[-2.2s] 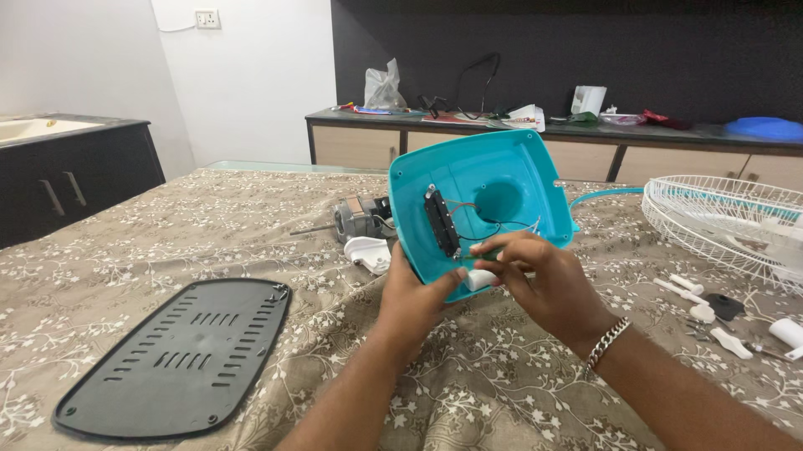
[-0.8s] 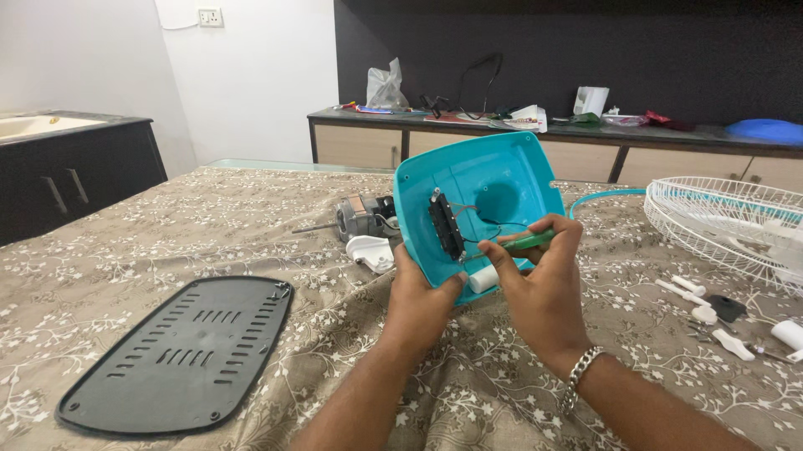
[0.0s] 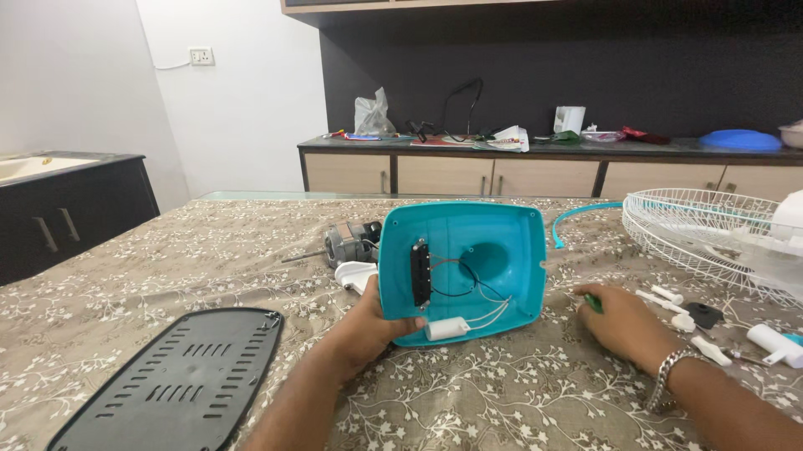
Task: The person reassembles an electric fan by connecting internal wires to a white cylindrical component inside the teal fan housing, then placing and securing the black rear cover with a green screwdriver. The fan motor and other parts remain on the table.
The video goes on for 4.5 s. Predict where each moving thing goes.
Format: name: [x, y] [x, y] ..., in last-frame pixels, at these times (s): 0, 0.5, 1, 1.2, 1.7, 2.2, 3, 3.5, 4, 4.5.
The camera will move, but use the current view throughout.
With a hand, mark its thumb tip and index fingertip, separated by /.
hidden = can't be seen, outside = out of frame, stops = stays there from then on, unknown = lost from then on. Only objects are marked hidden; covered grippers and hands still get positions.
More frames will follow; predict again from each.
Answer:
green screwdriver: [593, 303] [592, 315] [586, 315] [583, 315] [597, 324] [619, 339] stops
white cylindrical capacitor: [447, 328] [447, 328] [447, 328] [447, 328] [447, 328] [447, 328] [464, 326] [477, 323] [476, 280] [477, 277]
left hand: [423, 322]/[405, 278] [397, 322]/[372, 299] [246, 383]/[242, 373] [251, 380]/[246, 376] [256, 368]/[256, 369] [422, 296]/[416, 294] [450, 339]/[455, 325] [467, 342]/[464, 319] [463, 283]/[475, 266] [475, 292]/[467, 276]
right hand: [576, 304]/[574, 285] [572, 312]/[579, 302] [564, 302]/[575, 297] [561, 305]/[571, 298] [542, 310]/[549, 303] [499, 287]/[478, 302] [522, 311]/[502, 309] [522, 307]/[517, 312] [519, 294]/[505, 294] [492, 262]/[489, 256]

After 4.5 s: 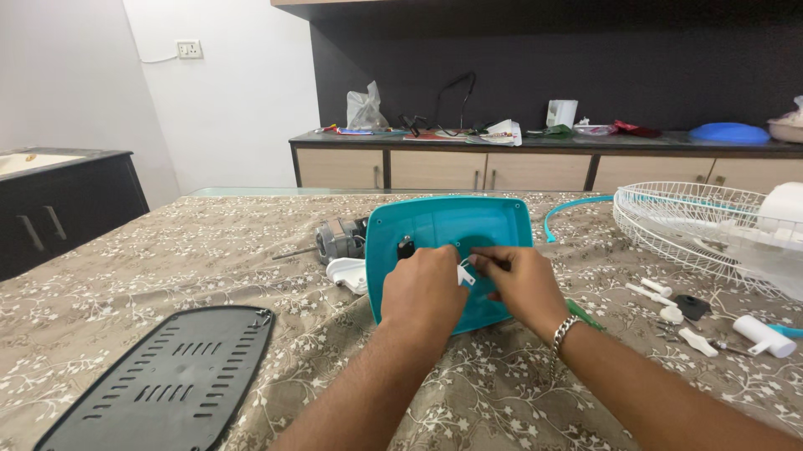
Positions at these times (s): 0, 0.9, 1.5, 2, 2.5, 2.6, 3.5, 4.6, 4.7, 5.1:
white cylindrical capacitor: [462, 274] [453, 263] [449, 257] [452, 251] [455, 249] [452, 248] [439, 263] stops
left hand: [458, 289]/[451, 274] [459, 268]/[450, 255] [456, 261]/[445, 248] [451, 252]/[445, 247] [449, 251]/[447, 246] [447, 253]/[446, 246] [452, 257]/[449, 244] [447, 253]/[443, 243] stops
right hand: [476, 260]/[474, 253] [469, 250]/[456, 262] [470, 259]/[458, 253] [452, 277]/[455, 262] [451, 275]/[456, 259] [452, 275]/[454, 261] [465, 268]/[454, 263] [470, 248]/[467, 247] [472, 244]/[469, 245] [465, 252]/[454, 246]

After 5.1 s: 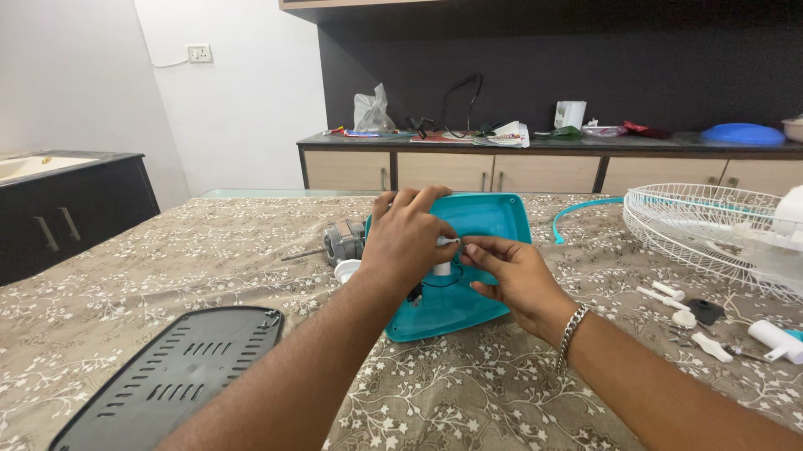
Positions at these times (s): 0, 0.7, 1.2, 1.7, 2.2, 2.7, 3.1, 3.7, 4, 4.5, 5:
green screwdriver: hidden hidden hidden hidden hidden hidden hidden [606, 329] [583, 266] [495, 243] [491, 257]
left hand: [454, 253]/[450, 242] [453, 255]/[451, 243] [454, 254]/[451, 243] [455, 256]/[451, 243] [449, 280]/[448, 246] [452, 260]/[448, 245] stops
right hand: [473, 251]/[462, 245] [466, 244]/[461, 250] [464, 243]/[469, 244] [465, 244]/[480, 246] [464, 244]/[475, 249] [465, 244]/[477, 242] [477, 237]/[489, 238] [578, 323]/[595, 311] [581, 260]/[581, 264] [499, 255]/[507, 226] [490, 269]/[488, 253]

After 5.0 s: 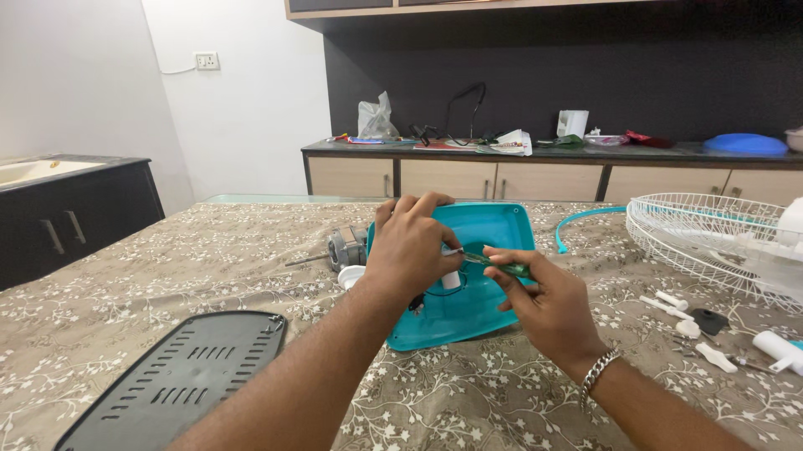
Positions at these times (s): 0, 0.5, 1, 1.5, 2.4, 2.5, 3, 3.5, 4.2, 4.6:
green screwdriver: [499, 264] [502, 264] [491, 255] [473, 252] [466, 250] [461, 251] [477, 256] [481, 257] [469, 255] [462, 253]
right hand: [495, 276]/[493, 260] [497, 274]/[500, 257] [484, 271]/[482, 235] [486, 275]/[475, 245] [480, 279]/[464, 248] [479, 279]/[463, 246] [493, 275]/[477, 239] [486, 273]/[478, 236] [489, 273]/[474, 254] [483, 284]/[463, 248]

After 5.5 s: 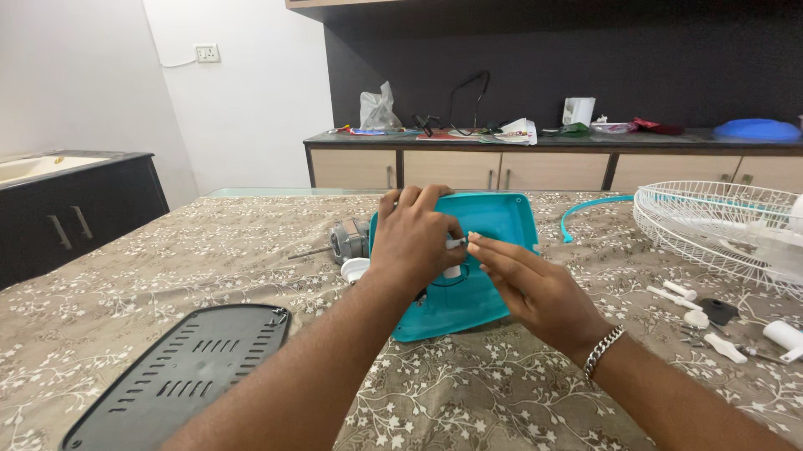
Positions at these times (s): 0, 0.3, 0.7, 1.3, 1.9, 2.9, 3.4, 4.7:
green screwdriver: [465, 242] [469, 242] [476, 244] [474, 244] [472, 241] [490, 239] [514, 251] [470, 248]
right hand: [486, 278]/[470, 247] [492, 271]/[480, 251] [487, 264]/[483, 247] [487, 268]/[477, 241] [494, 262]/[488, 247] [488, 253]/[504, 231] [497, 253]/[523, 253] [484, 257]/[474, 268]

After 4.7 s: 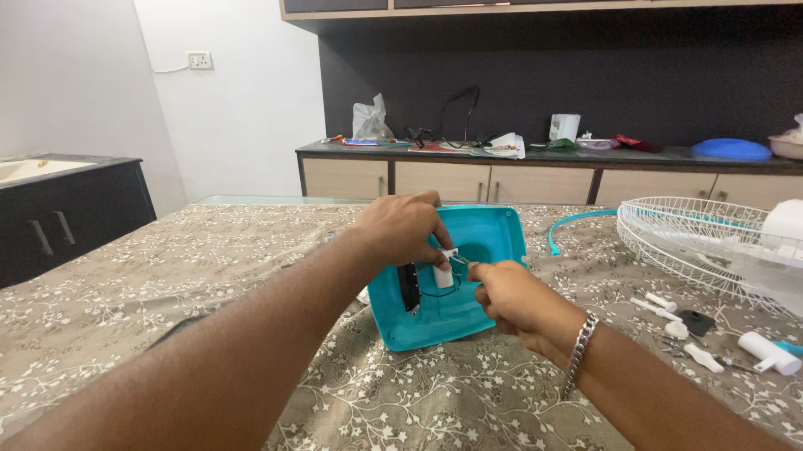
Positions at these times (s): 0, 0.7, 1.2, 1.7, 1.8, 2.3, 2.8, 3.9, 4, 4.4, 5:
green screwdriver: [464, 262] [580, 279] [594, 338] [600, 348] stops
black vented cover plate: [179, 330] [179, 330] [179, 330] [179, 330] [179, 330] [179, 330] [179, 393] [208, 395] [271, 400] [460, 408] [484, 406]
left hand: [445, 277]/[449, 249] [404, 248]/[371, 214] [385, 271]/[376, 240] [237, 321]/[193, 313] [224, 337]/[173, 330] [161, 336]/[141, 347] [165, 336]/[138, 335] [228, 297]/[212, 324] [289, 299]/[271, 322] [436, 342]/[410, 362] [423, 341]/[420, 332]
right hand: [478, 271]/[468, 282] [583, 287]/[584, 286] [586, 344]/[602, 329] [457, 416]/[431, 355] [445, 450]/[411, 410] outside/[411, 415] outside/[411, 415] [461, 446]/[436, 403] [475, 425]/[454, 393] [568, 424]/[529, 357] [574, 379]/[554, 361]

